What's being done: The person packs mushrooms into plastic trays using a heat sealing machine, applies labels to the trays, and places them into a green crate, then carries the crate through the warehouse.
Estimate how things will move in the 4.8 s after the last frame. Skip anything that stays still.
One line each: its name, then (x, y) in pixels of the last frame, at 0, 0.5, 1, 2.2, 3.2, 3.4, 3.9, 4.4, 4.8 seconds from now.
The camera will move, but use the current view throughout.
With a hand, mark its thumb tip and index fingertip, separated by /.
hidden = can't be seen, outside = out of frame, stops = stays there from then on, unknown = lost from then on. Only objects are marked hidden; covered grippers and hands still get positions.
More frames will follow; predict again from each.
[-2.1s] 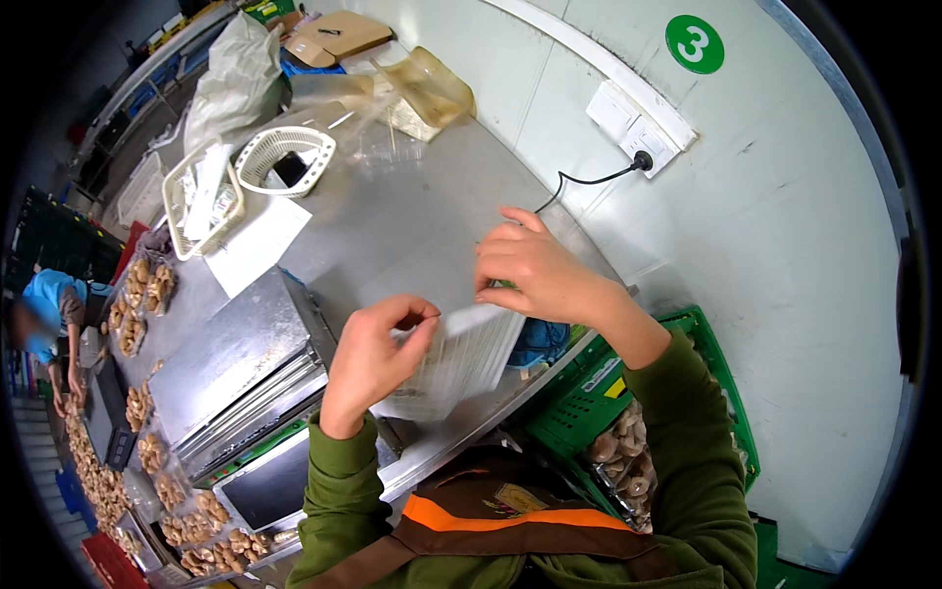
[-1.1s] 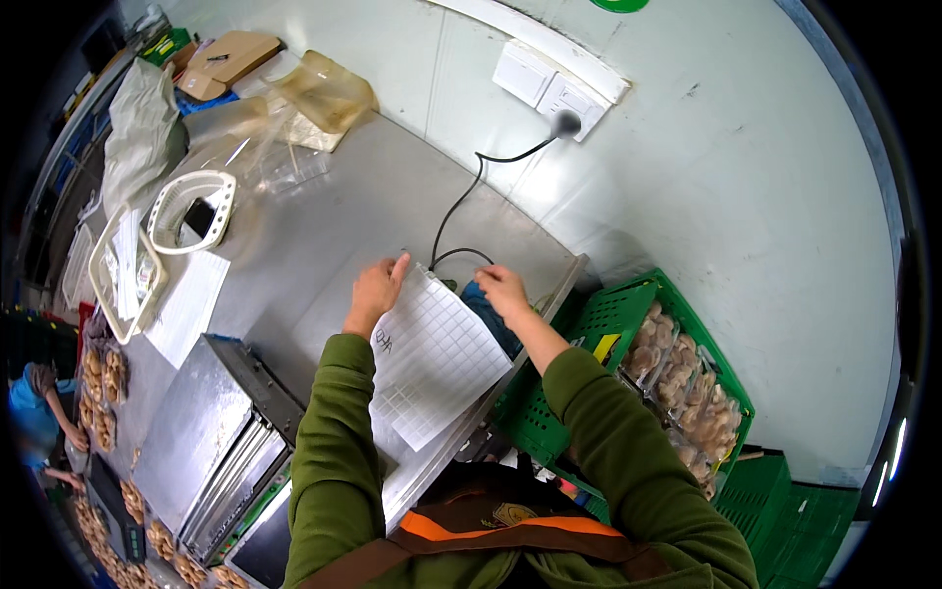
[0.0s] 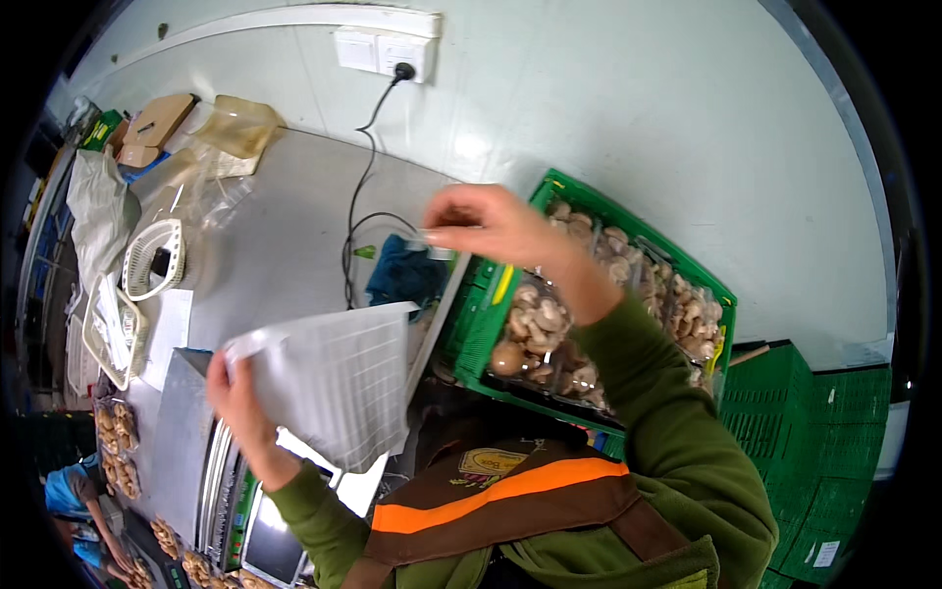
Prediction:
sheet of sticker labels: (331, 383) (423, 496) (449, 499) (515, 377) (532, 375) (548, 361) (568, 384) (560, 386) (557, 370)
left hand: (245, 350)/(247, 346) (346, 505)/(347, 505) outside (432, 331)/(394, 276) (431, 340)/(426, 332) (436, 334)/(429, 329) (471, 294)/(458, 298) (509, 308)/(508, 294) (479, 278)/(464, 287)
right hand: (434, 250)/(433, 240) (544, 304)/(529, 285) (593, 318)/(578, 289) (594, 307)/(592, 280) (614, 316)/(617, 309) (629, 318)/(628, 323) (662, 328)/(666, 317) (609, 357)/(609, 351) (638, 338)/(635, 324)

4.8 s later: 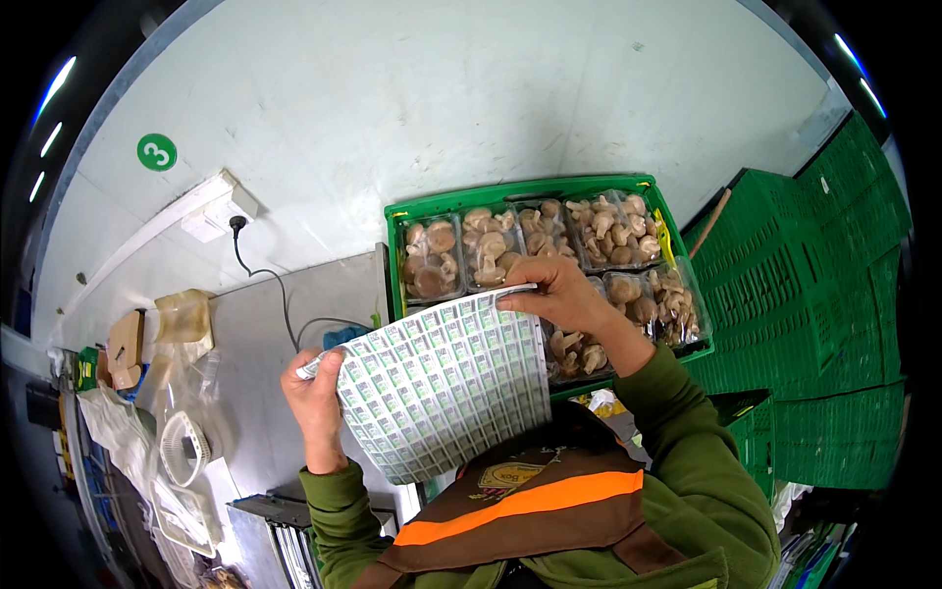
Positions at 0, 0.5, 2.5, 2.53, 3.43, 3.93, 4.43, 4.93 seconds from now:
sheet of sticker labels: (442, 383) (448, 390) (438, 397) (439, 397) (365, 423) (404, 406) (527, 359) (578, 341)
left hand: (333, 354)/(335, 364) (357, 362)/(352, 360) (366, 346)/(371, 344) (366, 346)/(371, 344) (276, 396)/(294, 388) (317, 351)/(329, 343) (468, 284)/(469, 266) (503, 282)/(498, 274)
right hand: (507, 306)/(499, 294) (503, 308)/(527, 328) (486, 317)/(477, 298) (486, 316)/(477, 299) (556, 293)/(559, 290) (613, 269)/(612, 260) (667, 302)/(656, 283) (613, 276)/(599, 253)

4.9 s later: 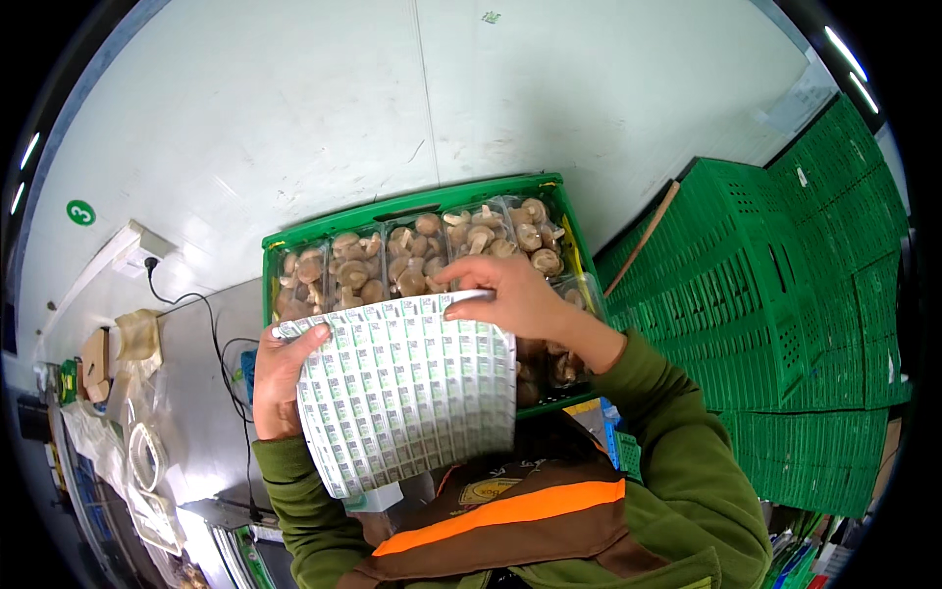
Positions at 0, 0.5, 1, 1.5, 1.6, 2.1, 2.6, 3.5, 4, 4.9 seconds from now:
sheet of sticker labels: (409, 390) (443, 390) (445, 394) (436, 387) (436, 389) (414, 398) (377, 414) (259, 391) (235, 421) (207, 396)
green crate of packed mushroom trays: (430, 294) (430, 294) (430, 294) (430, 294) (430, 294) (430, 294) (430, 294) (430, 294) (430, 294) (429, 318)
left hand: (324, 329)/(327, 317) (363, 330)/(359, 324) (367, 326)/(368, 313) (348, 347)/(346, 333) (349, 351)/(345, 337) (331, 362)/(326, 351) (326, 371)/(323, 363) (219, 390)/(218, 381) (208, 453)/(203, 475) (279, 294)/(279, 283)
right hand: (456, 315)/(445, 286) (466, 307)/(458, 289) (458, 315)/(453, 306) (534, 203)/(537, 199) (531, 214)/(540, 207) (470, 211)/(464, 189) (384, 281)/(374, 263) (366, 237)/(376, 230) (310, 257)/(307, 246) (314, 233)/(308, 216)

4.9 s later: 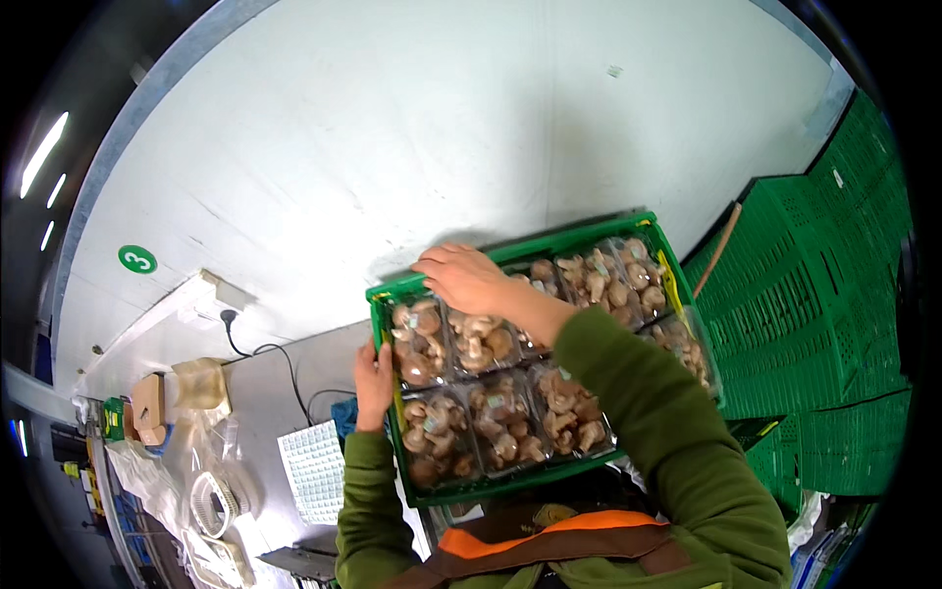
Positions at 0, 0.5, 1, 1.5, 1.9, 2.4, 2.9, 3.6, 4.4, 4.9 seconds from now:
green crate of packed mushroom trays: (537, 361) (530, 370) (549, 359) (540, 353) (558, 351) (548, 360) (593, 364) outside hidden hidden
left hand: (384, 348)/(380, 336) (384, 354)/(376, 340) (390, 397)/(392, 410) (528, 255)/(524, 235) (545, 256)/(543, 245) (374, 367)/(357, 365) (495, 371)/(485, 344) (757, 511)/(758, 484) unknown
right hand: (429, 286)/(419, 268) (416, 295)/(418, 289) (700, 301)/(713, 300) (656, 258)/(659, 266) (666, 260)/(668, 268) (683, 289)/(683, 297) (719, 328)/(709, 346) unknown

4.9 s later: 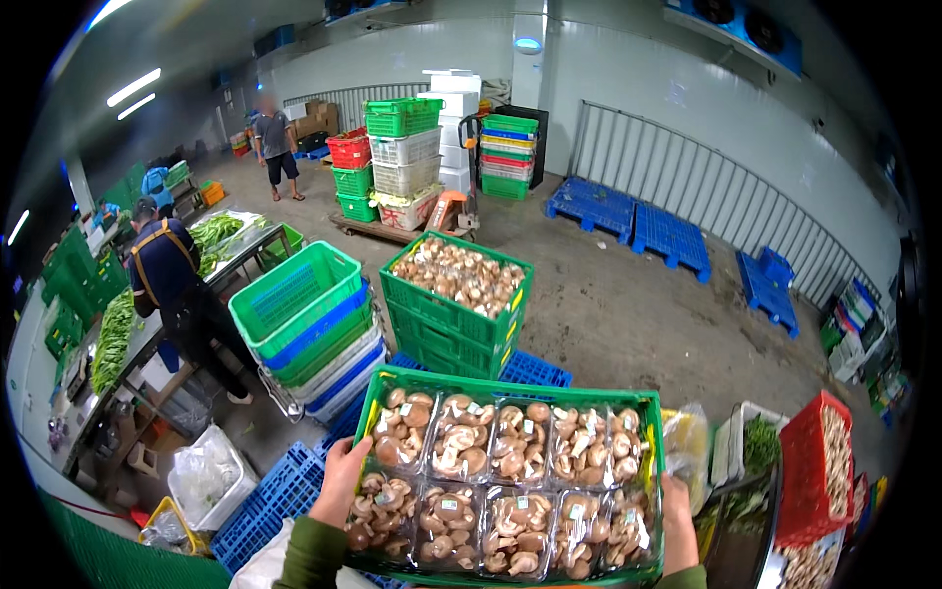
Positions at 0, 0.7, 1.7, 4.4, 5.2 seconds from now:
green crate of packed mushroom trays: (503, 479) (488, 303) (472, 313) hidden hidden
left hand: (367, 438)/(366, 439) (429, 243)/(421, 249) (415, 249)/(410, 249) unknown
right hand: (663, 473)/(653, 480) (618, 349)/(610, 356) (591, 347)/(589, 364) outside outside

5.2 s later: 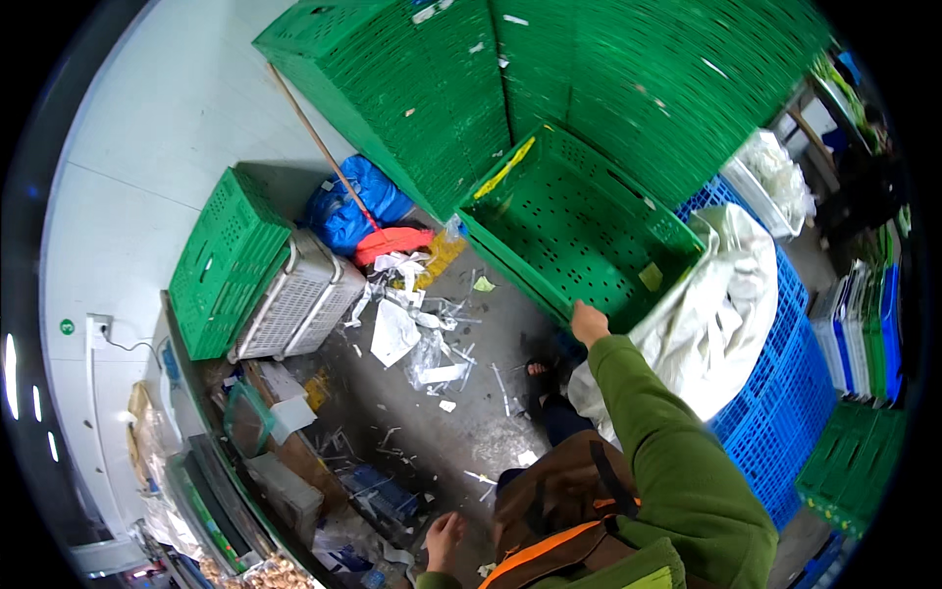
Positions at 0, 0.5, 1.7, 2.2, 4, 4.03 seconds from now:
empty green crate: (577, 224) (458, 292) (164, 302) (132, 353) stops
clear plastic tray of mushrooms: hidden hidden (218, 586) (218, 586) (218, 555) (217, 556)
left hand: (453, 514)/(455, 514) (420, 439)/(424, 435) (210, 498)/(217, 495) outside (228, 578)/(234, 571) (227, 578)/(234, 572)
right hand: (574, 315)/(576, 313) (569, 305)/(573, 294) (191, 274)/(178, 263) (194, 561)/(199, 560) (200, 531)/(210, 526) (199, 532)/(211, 526)

